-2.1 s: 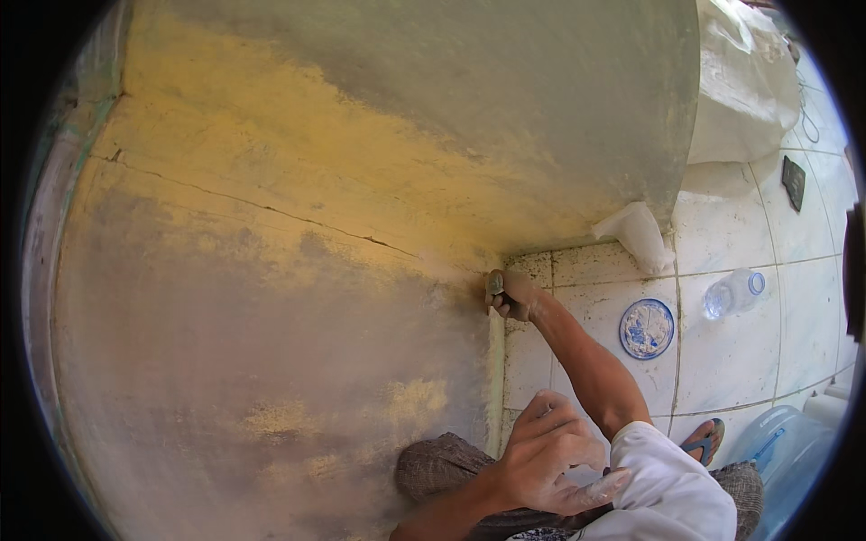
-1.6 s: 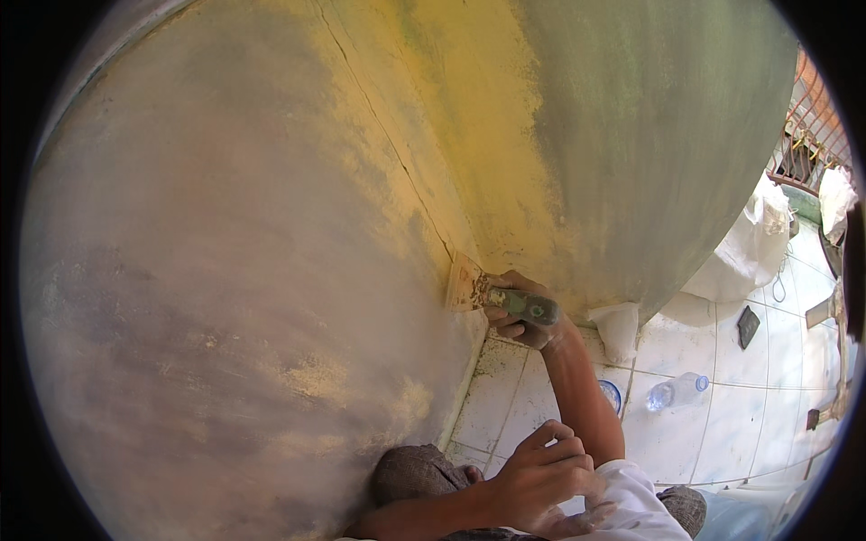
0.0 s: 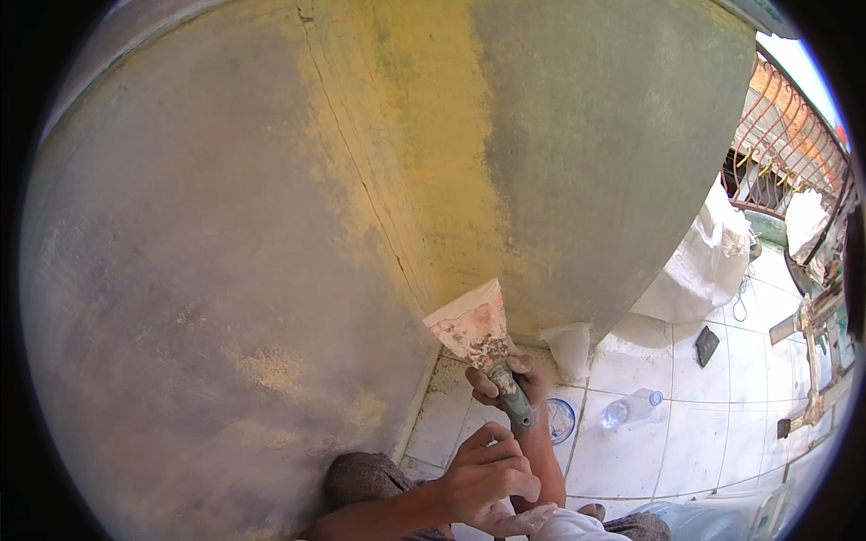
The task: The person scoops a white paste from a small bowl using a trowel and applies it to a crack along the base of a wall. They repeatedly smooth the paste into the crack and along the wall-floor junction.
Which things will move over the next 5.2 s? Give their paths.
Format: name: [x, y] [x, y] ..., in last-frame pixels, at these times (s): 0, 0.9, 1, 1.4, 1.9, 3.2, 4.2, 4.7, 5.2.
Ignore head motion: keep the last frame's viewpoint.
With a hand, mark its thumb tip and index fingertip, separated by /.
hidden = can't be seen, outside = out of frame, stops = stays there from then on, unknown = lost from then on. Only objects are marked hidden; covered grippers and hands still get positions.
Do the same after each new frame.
putty knife with green handle: [492, 360] [640, 285] [639, 285] [627, 323] [637, 332] [616, 302] [612, 332] [609, 344] [626, 334]
left hand: [548, 508]/[527, 490] [540, 451]/[519, 437] [540, 447]/[519, 433] [542, 427]/[522, 413] [534, 435]/[514, 419] [527, 434]/[506, 417] [527, 444]/[503, 427] [535, 429]/[513, 411] [526, 428]/[504, 410]
right hand: [515, 357]/[475, 333] [631, 311]/[649, 272] [629, 311]/[646, 272] [615, 338]/[630, 314] [630, 343]/[624, 323] [603, 325]/[620, 298] [601, 344]/[612, 323] [596, 347]/[606, 334] [642, 325]/[630, 323]

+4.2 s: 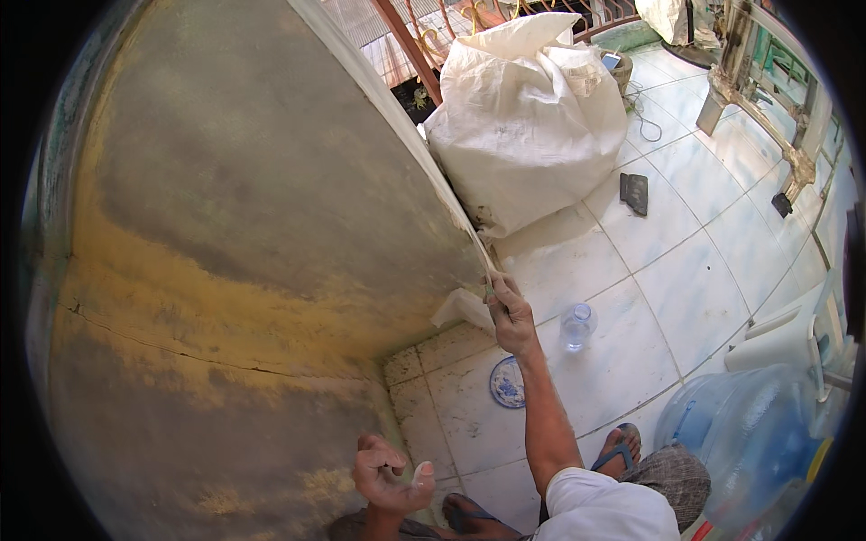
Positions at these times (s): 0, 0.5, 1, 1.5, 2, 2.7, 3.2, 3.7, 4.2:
putty knife with green handle: [490, 277] [508, 282] [486, 283] [497, 254] [480, 207] [433, 353] [395, 363] [318, 414] [334, 420]
left hand: [429, 463]/[392, 461] [429, 446]/[396, 442] [411, 453]/[374, 451] [423, 481]/[382, 482] [418, 498]/[376, 498] [424, 474]/[388, 471] [477, 474]/[447, 472] [486, 504]/[458, 496] [491, 491]/[463, 485]
right hand: [488, 297]/[481, 270] [494, 297]/[498, 275] [498, 261]/[482, 268] [513, 231]/[495, 238] [510, 186]/[472, 199] [435, 378]/[421, 344] [401, 385]/[383, 364] [315, 425]/[307, 385] [325, 429]/[327, 397]

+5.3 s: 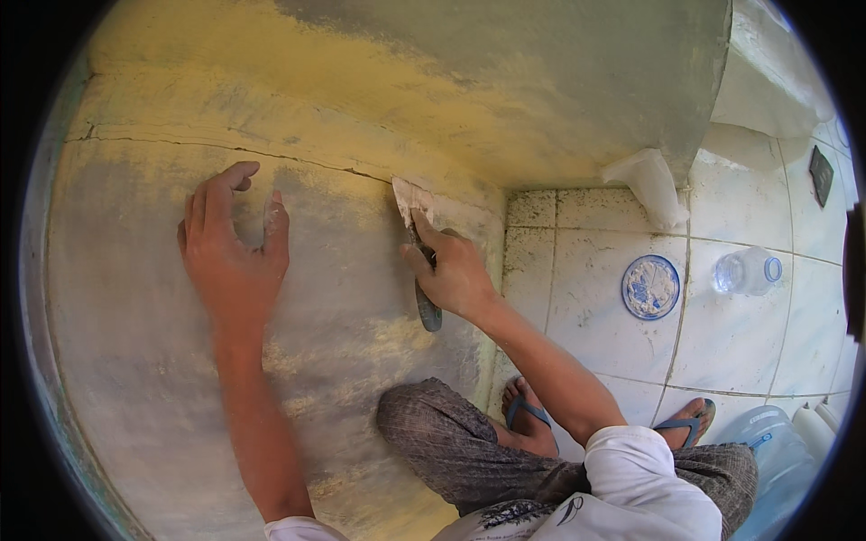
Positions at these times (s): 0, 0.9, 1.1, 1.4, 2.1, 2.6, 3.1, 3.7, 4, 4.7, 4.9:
putty knife with green handle: [418, 246] [468, 224] [414, 232] [408, 254] [466, 214] [397, 190] [390, 186] [460, 253] [388, 234] [375, 171] [410, 180]
right hand: [406, 252]/[417, 217] [476, 249]/[462, 214] [411, 250]/[412, 202] [412, 273]/[401, 236] [488, 229]/[453, 206] [420, 218]/[391, 185] [431, 203]/[387, 177] [458, 261]/[447, 221] [379, 249]/[390, 198] [412, 186]/[370, 160] [441, 198]/[404, 173]

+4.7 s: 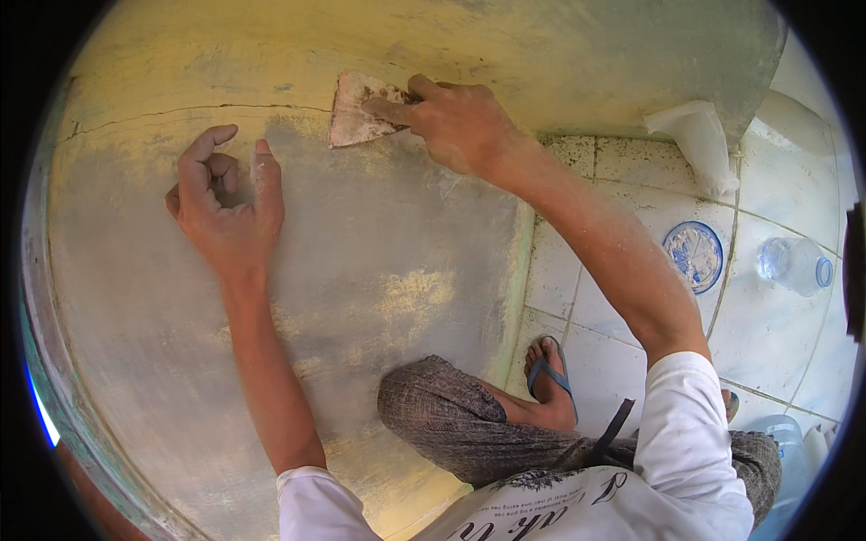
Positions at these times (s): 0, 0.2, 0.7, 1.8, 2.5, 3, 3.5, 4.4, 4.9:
putty knife with green handle: [387, 111] [429, 119] [525, 212] [787, 132] [790, 180] hidden [454, 136] [439, 164] [415, 147]
left hand: [262, 149]/[233, 130] [260, 143]/[231, 124] [263, 150]/[235, 130] [258, 159]/[234, 139] [266, 158]/[240, 135] [270, 151]/[246, 131] [232, 147]/[205, 130] [238, 152]/[208, 132] [238, 157]/[205, 137]
right hand: [429, 125]/[381, 99] [464, 138]/[422, 111] [536, 223]/[513, 201] [767, 159]/[779, 106] [823, 206]/[791, 129] unknown

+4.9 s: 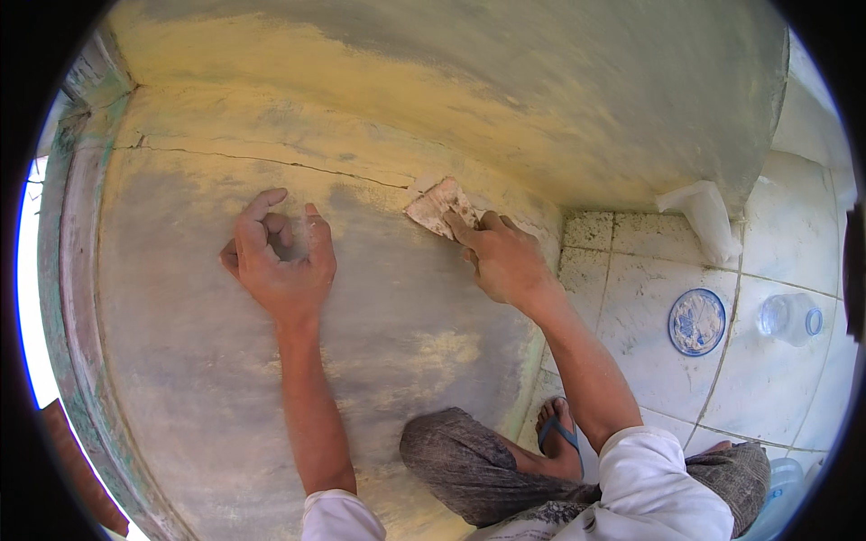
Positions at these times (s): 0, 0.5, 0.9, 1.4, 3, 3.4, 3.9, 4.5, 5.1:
putty knife with green handle: [457, 222] [441, 238] [556, 266] [561, 229] [542, 200] [417, 161] [725, 349] [714, 332] [714, 332]
left hand: [307, 214]/[281, 191] [309, 211]/[284, 189] [311, 218]/[286, 196] [329, 198]/[302, 181] [340, 193]/[312, 176] [319, 196]/[290, 189] [652, 326]/[653, 282] [688, 358]/[675, 293] [688, 358]/[678, 297]
right hand: [472, 250]/[454, 212] [428, 261]/[440, 216] [545, 241]/[539, 241] [559, 206]/[558, 225] [537, 184]/[538, 197] [395, 137]/[403, 169] [712, 353]/[720, 327] [711, 342]/[710, 322] [728, 344]/[710, 331]

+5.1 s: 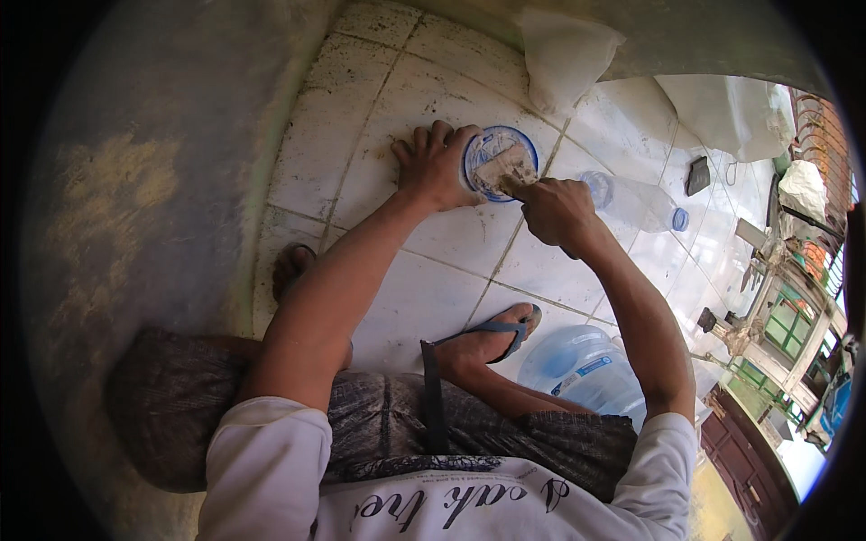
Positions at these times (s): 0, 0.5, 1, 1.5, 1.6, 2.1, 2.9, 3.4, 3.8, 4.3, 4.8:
putty knife with green handle: [521, 183] [550, 188] [558, 182] [563, 163] [550, 137] outside outside hidden hidden outside hidden
left hand: [475, 204]/[473, 132] [476, 206]/[476, 133] [475, 203]/[474, 131] [426, 125]/[417, 59] [397, 65]/[385, 12] unknown
right hand: [542, 201]/[512, 180] [563, 196]/[531, 181] [571, 196]/[544, 178] [559, 177]/[549, 132] [550, 152]/[535, 113] outside [151, 8]/outside unknown

